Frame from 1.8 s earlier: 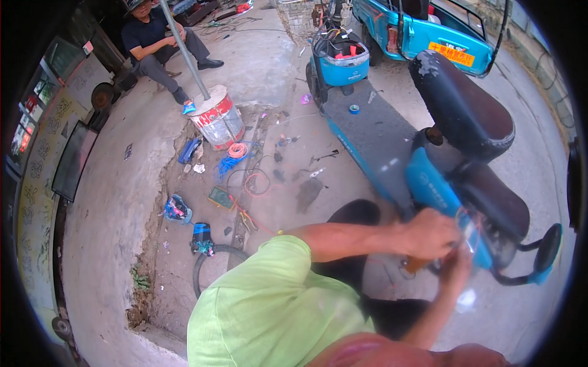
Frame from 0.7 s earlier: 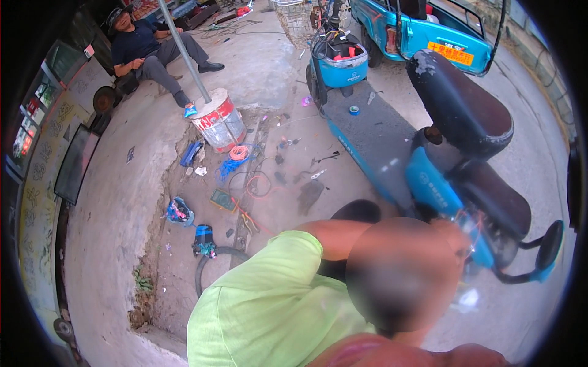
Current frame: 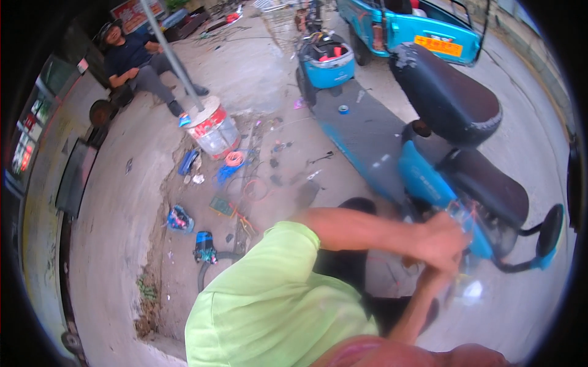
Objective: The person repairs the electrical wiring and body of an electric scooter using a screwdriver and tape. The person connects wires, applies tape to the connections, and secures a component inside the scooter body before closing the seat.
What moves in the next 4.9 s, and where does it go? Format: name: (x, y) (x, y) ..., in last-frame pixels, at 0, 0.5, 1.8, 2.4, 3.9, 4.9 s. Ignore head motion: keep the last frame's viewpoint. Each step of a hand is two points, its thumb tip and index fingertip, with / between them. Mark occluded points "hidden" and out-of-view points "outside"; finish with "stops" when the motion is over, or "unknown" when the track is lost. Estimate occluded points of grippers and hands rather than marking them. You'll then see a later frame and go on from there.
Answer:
black electrical tape roll: hidden hidden hidden hidden (440, 218) (447, 230)
gold finned converter box: (411, 261) (418, 261) (416, 263) (420, 264) (427, 254) (422, 259)
left hand: (450, 262)/(457, 239) (455, 234)/(453, 227) (452, 236)/(447, 233) (447, 240)/(444, 235) (436, 225)/(432, 223) (443, 234)/(447, 224)
right hand: (444, 252)/(452, 241) (453, 246)/(454, 240) (452, 234)/(457, 233) (454, 239)/(448, 236) (455, 235)/(449, 232) (454, 232)/(445, 234)

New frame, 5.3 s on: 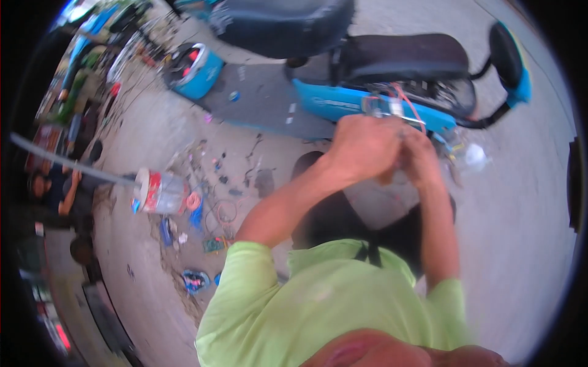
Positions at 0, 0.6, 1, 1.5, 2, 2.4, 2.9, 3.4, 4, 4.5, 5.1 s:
gold finned converter box: (388, 177) (381, 171) (371, 170) (380, 167) (380, 170) (377, 174) (376, 169) (385, 162) (386, 170) (388, 167) (391, 167)
wire bundle with white connector: (395, 107) (391, 114) (391, 113) (395, 115) (395, 111) (397, 102) (397, 98) (393, 142) (403, 116) (386, 118) (387, 119)
left hand: (397, 138)/(399, 129) (378, 150)/(380, 137) (376, 148)/(369, 142) (376, 151)/(375, 143) (389, 153)/(388, 144) (407, 150)/(402, 143) (416, 149)/(410, 140) (434, 143)/(405, 147) (396, 146)/(384, 152) (382, 140)/(383, 127) (384, 142)/(383, 130)
right hand: (403, 131)/(393, 134) (397, 131)/(389, 136) (396, 127)/(388, 130) (397, 129)/(390, 129) (400, 131)/(393, 126) (403, 142)/(399, 132) (406, 142)/(404, 135) (409, 139)/(406, 134) (402, 140)/(407, 133) (401, 134)/(397, 133) (401, 130)/(395, 132)

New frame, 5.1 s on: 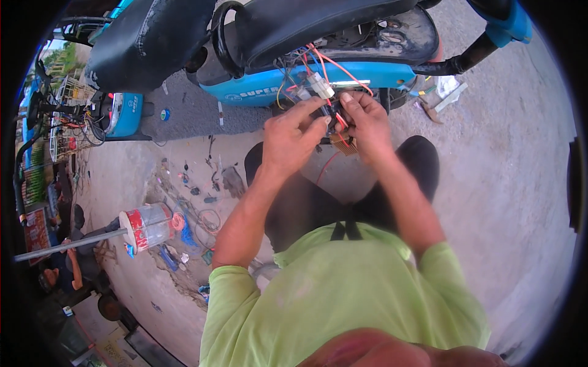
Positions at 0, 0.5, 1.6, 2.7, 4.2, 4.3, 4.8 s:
black electrical tape roll: (326, 112) (316, 125) (308, 142) hidden (322, 152) (321, 139) (317, 124)
wire bundle with white connector: (322, 87) (316, 90) (312, 89) (308, 74) (308, 90) stops
left hand: (325, 119)/(319, 103) (318, 134)/(312, 117) (322, 148)/(309, 134) (376, 183)/(378, 168) (325, 166)/(320, 154) (323, 151)/(319, 138) (319, 134)/(321, 122)
right hand: (344, 95)/(338, 98) (330, 117)/(328, 109) (326, 112)/(317, 116) (319, 108)/(320, 117) (340, 142)/(331, 130) (340, 150)/(332, 137) (336, 177)/(333, 160)

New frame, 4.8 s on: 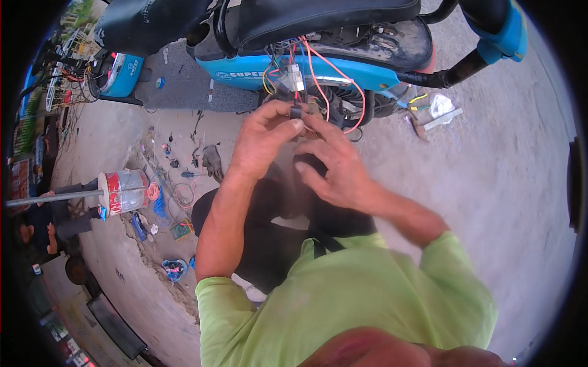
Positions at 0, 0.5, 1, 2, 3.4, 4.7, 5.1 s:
black electrical tape roll: (295, 113) (278, 106) (269, 98) (228, 68) (259, 54) (274, 82) (265, 92)
gold finned converter box: (311, 133) (307, 148) (317, 141) (295, 120) (296, 108) (307, 124) (303, 125)
wire bundle with white connector: (296, 80) (292, 76) (289, 68) (270, 52) (278, 40) (293, 57) (283, 60)
left hand: (295, 123)/(300, 112) (274, 115)/(286, 109) (265, 108)/(278, 101) (224, 75)/(240, 68) (277, 56)/(271, 44) (285, 85)/(274, 71) (277, 94)/(267, 82)
right hand: (303, 167)/(303, 149) (306, 106)/(307, 96) (300, 95)/(306, 91) (284, 61)/(292, 51) (289, 46)/(301, 52) (311, 71)/(327, 68) (292, 79)/(301, 78)

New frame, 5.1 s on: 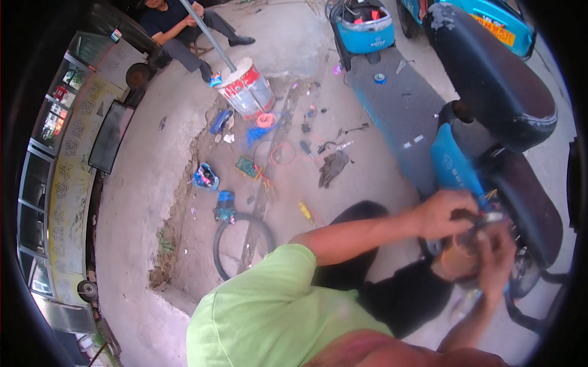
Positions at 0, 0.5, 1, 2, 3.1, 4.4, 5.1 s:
black electrical tape roll: (464, 216) (474, 256) (468, 231) (465, 225) (465, 237) (465, 245) hidden
gold finned converter box: (455, 260) (455, 261) (456, 263) (466, 268) (458, 266) (464, 274) (467, 275)
left hand: (466, 226)/(472, 213) (474, 259)/(488, 242) (472, 245)/(481, 229) (461, 237)/(473, 224) (466, 245)/(476, 235) (464, 252)/(463, 244) (461, 241)/(464, 243)
right hand: (483, 232)/(485, 238) (484, 234)/(487, 236) (482, 233)/(484, 234) (479, 237)/(480, 232) (484, 241)/(490, 233) (478, 246)/(482, 234) (481, 252)/(485, 235)

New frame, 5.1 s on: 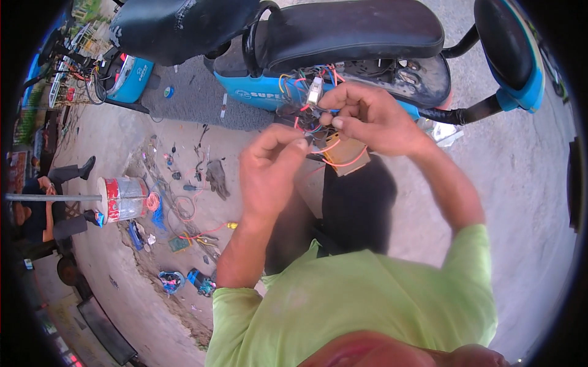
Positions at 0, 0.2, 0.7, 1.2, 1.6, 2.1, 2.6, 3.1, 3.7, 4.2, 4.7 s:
black electrical tape roll: hidden hidden hidden hidden hidden hidden (316, 123) (311, 112) (312, 89) hidden hidden
gold finned converter box: (347, 154) (348, 155) (342, 153) (339, 151) (339, 150) (337, 150) (336, 152) (334, 154) (324, 153) (328, 161) (332, 160)
wire bundle with white connector: (314, 93) (312, 92) (307, 94) (305, 92) (305, 93) (306, 95) (304, 92) (301, 90) (324, 82) (331, 85) (314, 87)
left hand: (300, 143)/(306, 140) (322, 148)/(324, 144) (308, 121)/(306, 119) (307, 114)/(302, 115) (307, 118)/(307, 117) (306, 129)/(305, 123) (312, 145)/(299, 118) (305, 128)/(299, 105) (314, 95)/(309, 74) (320, 92)/(321, 83) (311, 112)/(309, 101)
right hand: (335, 124)/(322, 108) (335, 119)/(323, 107) (326, 116)/(330, 102) (324, 115)/(330, 106) (324, 114)/(320, 103) (320, 120)/(320, 113) (325, 119)/(326, 110) (318, 116)/(326, 112) (314, 114)/(319, 109) (322, 118)/(328, 113) (327, 115)/(332, 107)

